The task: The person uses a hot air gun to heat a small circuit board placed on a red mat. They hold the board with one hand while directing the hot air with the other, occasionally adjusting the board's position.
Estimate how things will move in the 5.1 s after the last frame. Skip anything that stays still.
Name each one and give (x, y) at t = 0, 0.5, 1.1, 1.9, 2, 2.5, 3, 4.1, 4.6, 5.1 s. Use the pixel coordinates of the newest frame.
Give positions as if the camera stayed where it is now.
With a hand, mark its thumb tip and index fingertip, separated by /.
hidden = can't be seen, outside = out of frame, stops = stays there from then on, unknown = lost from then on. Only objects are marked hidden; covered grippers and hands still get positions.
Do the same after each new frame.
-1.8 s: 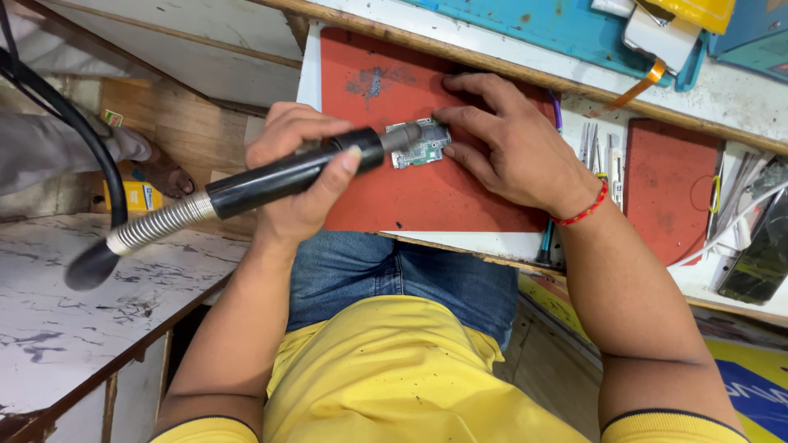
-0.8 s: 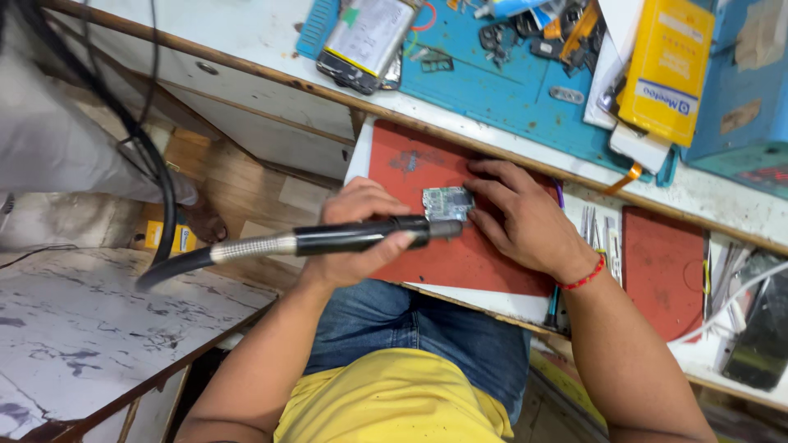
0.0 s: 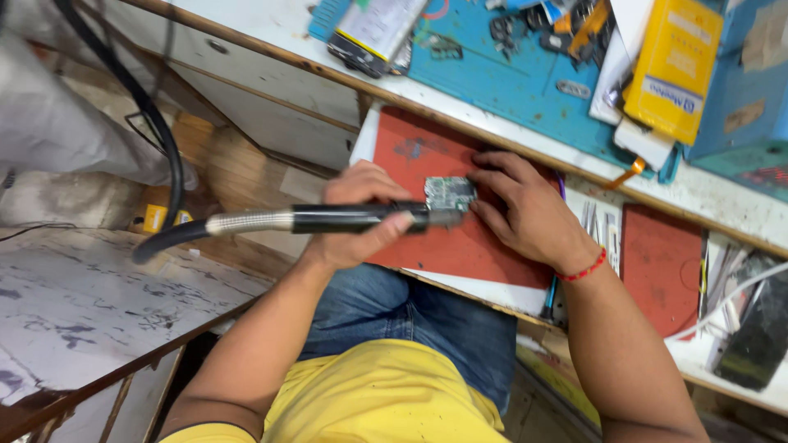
black hot air gun: (357, 218) (342, 213) (350, 225) (348, 220) (342, 214) (346, 223) (351, 226) (351, 221) (342, 211) (346, 211)
left hand: (405, 213)/(399, 193) (396, 211)/(388, 189) (405, 223)/(397, 199) (403, 218)/(395, 189) (404, 212)/(394, 185) (402, 213)/(390, 189) (406, 221)/(397, 193) (397, 207)/(385, 181) (398, 205)/(389, 181) (404, 209)/(394, 182)

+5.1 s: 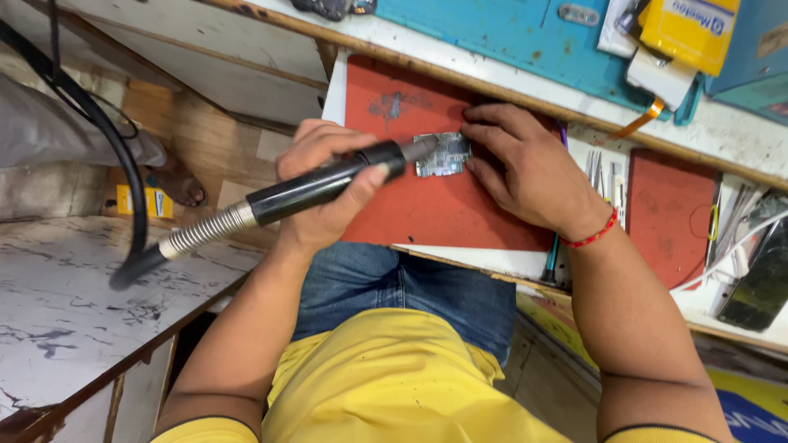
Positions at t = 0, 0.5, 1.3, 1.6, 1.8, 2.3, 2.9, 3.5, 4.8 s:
black hot air gun: (323, 185) (319, 185) (329, 199) (338, 205) (335, 197) (334, 200) (339, 199) (325, 186) (334, 194)
left hand: (388, 177)/(373, 146) (386, 176)/(373, 146) (393, 192)/(382, 161) (399, 201)/(388, 163) (393, 190)/(383, 157) (393, 196)/(384, 161) (397, 189)/(384, 158) (391, 177)/(376, 148) (395, 188)/(384, 158)

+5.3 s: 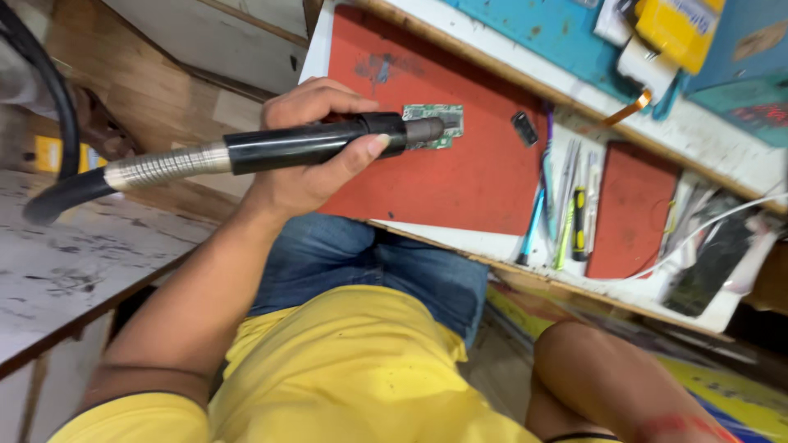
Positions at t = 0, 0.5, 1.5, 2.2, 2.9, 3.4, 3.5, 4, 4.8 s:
black hot air gun: (311, 144) (306, 144) (305, 159) (299, 161) (303, 167) (304, 173) (293, 157) (301, 158) (291, 152)
left hand: (383, 145)/(369, 113) (370, 143)/(360, 113) (375, 151)/(357, 118) (363, 155)/(352, 122) (371, 163)/(356, 124) (371, 172)/(358, 128) (367, 158)/(352, 118) (375, 162)/(357, 124) (369, 156)/(350, 118)

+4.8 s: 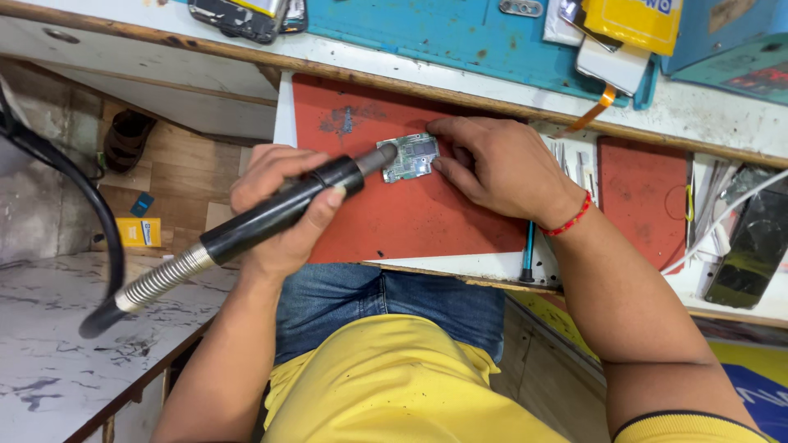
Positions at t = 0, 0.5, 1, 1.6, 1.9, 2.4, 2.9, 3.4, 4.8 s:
black hot air gun: (280, 210) (267, 210) (282, 214) (281, 219) (293, 230) (300, 224) (302, 214) (297, 194) (300, 220)
left hand: (353, 199)/(331, 167) (337, 192)/(313, 161) (350, 200)/(331, 171) (348, 206)/(329, 176) (358, 215)/(341, 183) (363, 212)/(345, 177) (357, 208)/(345, 178) (350, 186)/(339, 160) (355, 200)/(337, 169)

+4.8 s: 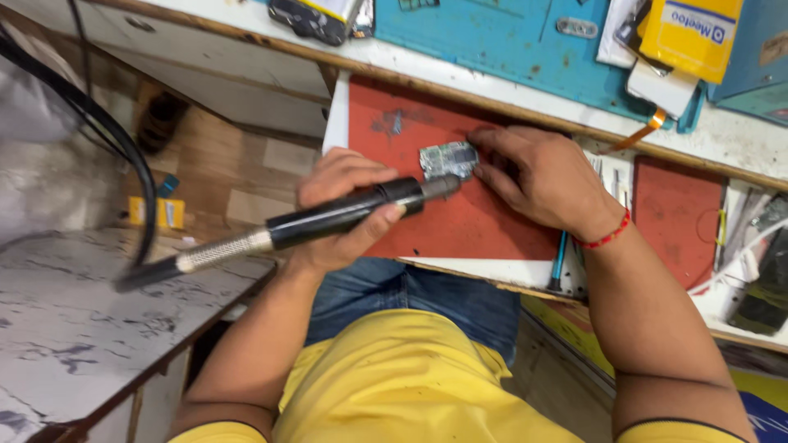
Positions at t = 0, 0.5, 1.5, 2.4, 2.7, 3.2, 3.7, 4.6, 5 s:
black hot air gun: (341, 214) (339, 211) (331, 203) (321, 188) (324, 185) (327, 195) (335, 214) (332, 212) (326, 202)
small green circuit board: (448, 161) (446, 160) (440, 157) (443, 158) (444, 154) (440, 146) (445, 151) (445, 164) (447, 166)
left hand: (395, 199)/(379, 168) (395, 196)/(378, 164) (382, 193)/(370, 169) (377, 174)/(360, 148) (383, 177)/(368, 151) (385, 183)/(373, 158) (394, 203)/(379, 173) (397, 209)/(380, 173) (394, 202)/(375, 169)
right hand: (482, 172)/(475, 139) (478, 169)/(472, 134) (470, 166)/(465, 132) (473, 165)/(468, 131) (473, 163)/(468, 126) (471, 156)/(466, 122) (477, 160)/(473, 127) (478, 170)/(472, 138) (479, 171)/(473, 138)

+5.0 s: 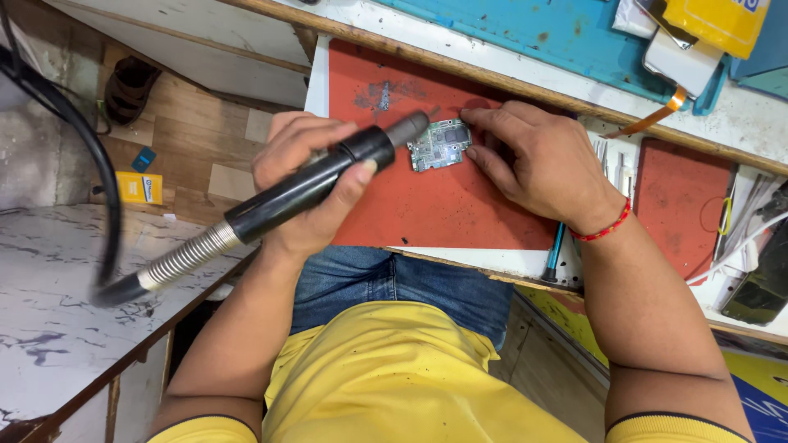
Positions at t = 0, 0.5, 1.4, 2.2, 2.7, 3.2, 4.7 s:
black hot air gun: (307, 186) (304, 193) (343, 203) (356, 211) (356, 203) (336, 202) (324, 167)
small green circuit board: (440, 145) (455, 143) (439, 139) (442, 136) (442, 136) (442, 136) (432, 131)
left hand: (381, 186)/(360, 149) (379, 181)/(357, 145) (400, 195)/(382, 155) (415, 202)/(397, 162) (413, 199)/(397, 160) (401, 198)/(388, 158) (382, 164)/(370, 136)
right hand: (474, 151)/(469, 115) (488, 161)/(493, 125) (457, 188)/(456, 131) outside outside (759, 168)/outside (414, 158)/(421, 79)

